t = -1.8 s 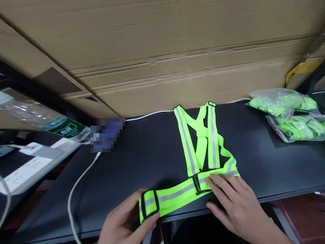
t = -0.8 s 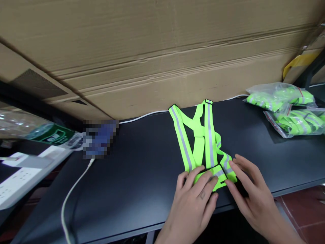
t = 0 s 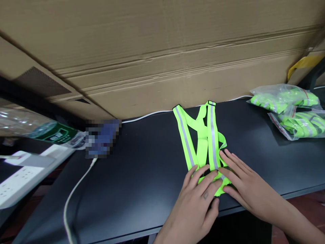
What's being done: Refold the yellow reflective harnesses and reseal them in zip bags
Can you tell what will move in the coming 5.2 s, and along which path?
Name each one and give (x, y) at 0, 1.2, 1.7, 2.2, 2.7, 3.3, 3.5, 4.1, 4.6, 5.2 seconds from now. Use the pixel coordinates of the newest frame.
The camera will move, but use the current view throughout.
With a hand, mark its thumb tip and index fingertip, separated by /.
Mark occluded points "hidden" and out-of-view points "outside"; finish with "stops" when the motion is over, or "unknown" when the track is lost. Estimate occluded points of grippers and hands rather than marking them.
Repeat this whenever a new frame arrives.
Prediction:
yellow reflective harness: (203, 149) (209, 174) (209, 166) (205, 164) (204, 161) (202, 162) (202, 163) (202, 162) (202, 164) (203, 165)
left hand: (216, 197)/(227, 182) (204, 225)/(218, 218) (205, 187)/(205, 182) (201, 182)/(197, 161) (203, 180)/(203, 164) (201, 183)/(194, 182) (198, 184)/(196, 183) (205, 200)/(200, 182) (205, 204)/(199, 183) (197, 197)/(192, 174)
right hand: (223, 185)/(215, 169) (248, 211)/(227, 201) (227, 191)/(232, 187) (225, 177)/(220, 157) (218, 186)/(215, 157) (228, 180)/(218, 165) (228, 185)/(219, 170) (227, 197)/(221, 178) (237, 192)/(221, 181) (235, 192)/(215, 190)

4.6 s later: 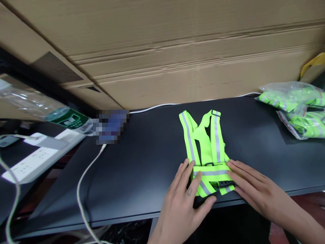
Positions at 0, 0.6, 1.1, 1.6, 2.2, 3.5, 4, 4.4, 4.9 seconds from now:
yellow reflective harness: (207, 156) (209, 157) (209, 158) (213, 165) (210, 158) (210, 155) (209, 156) (209, 158) (212, 172)
left hand: (209, 193)/(204, 173) (201, 187)/(198, 164) (211, 206)/(208, 173) (211, 192)/(207, 189) (207, 165)/(199, 159) (213, 179)/(208, 171) (215, 185)/(209, 172) (211, 187)/(210, 170) (203, 204)/(212, 188)
right hand: (240, 185)/(226, 174) (239, 185)/(219, 182) (230, 207)/(219, 183) (230, 193)/(223, 184) (222, 159)/(230, 153) (233, 181)/(233, 177) (226, 200)/(219, 171) (214, 219)/(217, 175) (243, 209)/(226, 197)

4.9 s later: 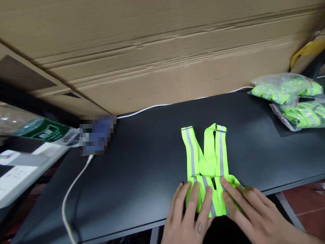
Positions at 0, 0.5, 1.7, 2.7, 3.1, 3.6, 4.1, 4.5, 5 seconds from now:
yellow reflective harness: (209, 173) (212, 162) (208, 161) (207, 162) (205, 161) (207, 169) (207, 167) (205, 152) (204, 145)
left hand: (201, 207)/(209, 190) (201, 169)/(209, 170) (203, 171)/(204, 161) (203, 168)/(202, 165) (204, 170)/(203, 164) (214, 192)/(205, 169) (207, 180)/(202, 171) (212, 166)/(201, 157) (206, 164)/(197, 142)
right hand: (242, 210)/(225, 198) (219, 178)/(215, 168) (230, 162)/(225, 157) (234, 174)/(216, 166) (219, 171)/(209, 161) (213, 192)/(206, 162) (208, 197)/(213, 161) (209, 172)/(207, 152) (209, 152)/(204, 141)

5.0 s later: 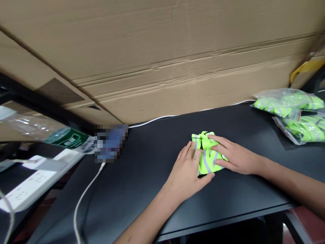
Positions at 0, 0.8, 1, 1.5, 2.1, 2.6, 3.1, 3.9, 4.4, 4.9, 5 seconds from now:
yellow reflective harness: (209, 156) (212, 150) (214, 151) (214, 150) (214, 152) (211, 152) (208, 153) (215, 184) (220, 184) (217, 168) (221, 168)
left hand: (212, 175)/(203, 153) (218, 174)/(210, 145) (221, 173)/(210, 150) (223, 174)/(211, 151) (223, 174)/(213, 148) (215, 156)/(210, 144) (206, 160)/(211, 147) (220, 223)/(213, 187) (221, 200)/(217, 195) (211, 160)/(210, 155) (211, 162)/(216, 162)
right hand: (215, 163)/(210, 152) (212, 132)/(216, 128) (212, 135)/(215, 130) (209, 129)/(212, 125) (208, 135)/(205, 137) (224, 152)/(215, 143) (213, 167)/(203, 148) (235, 238)/(219, 180) (234, 213)/(229, 191) (218, 153)/(220, 151) (217, 153)/(223, 153)

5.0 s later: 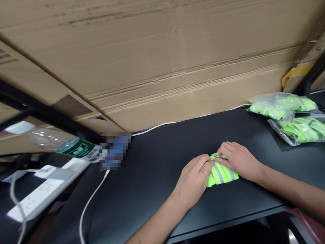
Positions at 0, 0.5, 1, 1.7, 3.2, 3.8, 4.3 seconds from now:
yellow reflective harness: (219, 171) (214, 180) (219, 171) (246, 169) hidden (242, 160) (237, 158)
clear zip bag: (272, 100) (272, 100) (272, 100) (269, 105) (178, 151) (182, 161) (176, 158)
left hand: (209, 166)/(214, 165) (212, 192)/(218, 174) (194, 182)/(197, 167) (254, 115)/(257, 117) (200, 167)/(196, 138) (204, 180)/(202, 139) (236, 159)/(233, 147)
right hand: (215, 157)/(221, 157) (217, 189)/(201, 176) (221, 186)/(209, 173) (242, 210)/(235, 166) unknown

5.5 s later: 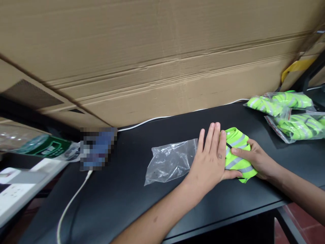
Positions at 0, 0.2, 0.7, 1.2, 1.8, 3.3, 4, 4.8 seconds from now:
yellow reflective harness: (238, 155) (238, 155) (225, 154) (221, 170) (220, 165) (211, 169) (192, 166) (188, 166)
clear zip bag: (171, 161) (171, 161) (176, 154) (178, 162) (190, 166) (173, 164) stops
left hand: (246, 178)/(227, 129) (227, 188)/(211, 128) (186, 168)/(186, 131) (190, 177)/(197, 143) (212, 194)/(200, 146) (209, 181)/(205, 144) (190, 174)/(191, 136) (191, 175)/(193, 138)
right hand: (231, 149)/(224, 141) (232, 148)/(228, 143) (218, 150)/(212, 146) (212, 172)/(206, 168) (211, 171)/(209, 168) (214, 181)/(203, 161) (192, 164)/(188, 156) (193, 174)/(188, 163)

